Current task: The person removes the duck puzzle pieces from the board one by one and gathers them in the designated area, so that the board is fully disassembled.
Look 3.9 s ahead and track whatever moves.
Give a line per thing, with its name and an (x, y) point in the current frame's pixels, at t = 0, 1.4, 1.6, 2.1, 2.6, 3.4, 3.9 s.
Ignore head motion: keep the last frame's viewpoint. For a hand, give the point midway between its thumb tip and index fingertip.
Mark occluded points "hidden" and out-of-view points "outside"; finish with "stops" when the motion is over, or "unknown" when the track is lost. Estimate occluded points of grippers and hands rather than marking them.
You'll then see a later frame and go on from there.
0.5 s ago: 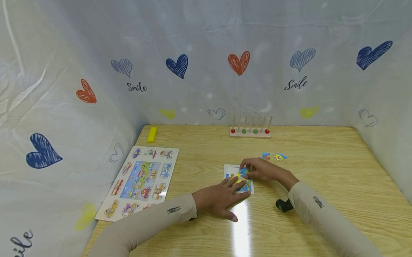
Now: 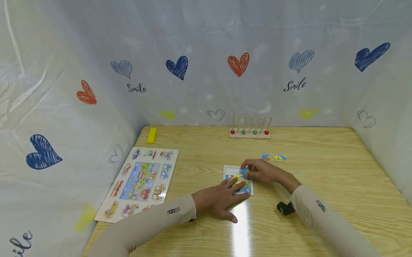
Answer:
blue corner puzzle piece: (244, 173) (264, 167) (267, 167) (276, 163) (285, 160) (293, 158) (292, 158)
right hand: (242, 173) (263, 168) (266, 166) (276, 162) (285, 159) (293, 156) (292, 158)

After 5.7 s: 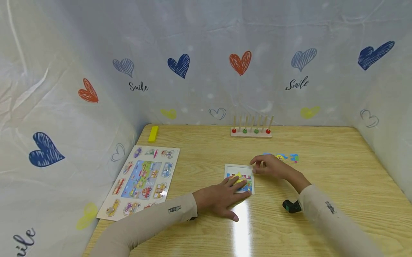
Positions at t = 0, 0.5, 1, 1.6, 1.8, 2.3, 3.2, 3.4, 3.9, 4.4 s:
right hand: (251, 168) (245, 174) (245, 174) (245, 174) (242, 173) (236, 175) (234, 177) stops

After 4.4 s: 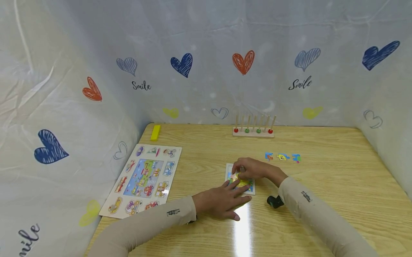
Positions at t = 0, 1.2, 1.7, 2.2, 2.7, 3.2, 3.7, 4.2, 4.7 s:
blue and orange edge puzzle piece: (231, 176) (231, 175) (231, 176) (230, 173) (232, 173) (240, 170) (249, 170) (259, 170) (266, 171)
right hand: (235, 177) (230, 177) (229, 177) (228, 172) (231, 170) (239, 167) (249, 167) (257, 168) (265, 170)

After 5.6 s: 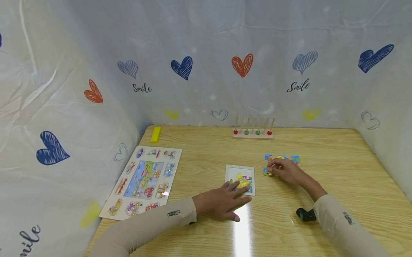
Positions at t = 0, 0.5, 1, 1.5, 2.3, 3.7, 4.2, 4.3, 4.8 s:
right hand: (267, 169) (268, 174) (268, 173) (267, 173) (261, 171) (241, 177) stops

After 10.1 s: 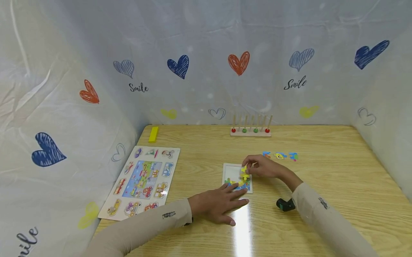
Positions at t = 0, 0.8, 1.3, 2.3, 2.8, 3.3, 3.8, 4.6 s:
yellow puzzle piece: (245, 173) (254, 173) (260, 172) (277, 170) stops
right hand: (242, 170) (252, 169) (260, 170) (276, 165) (280, 166) (279, 166) (279, 166) (269, 165)

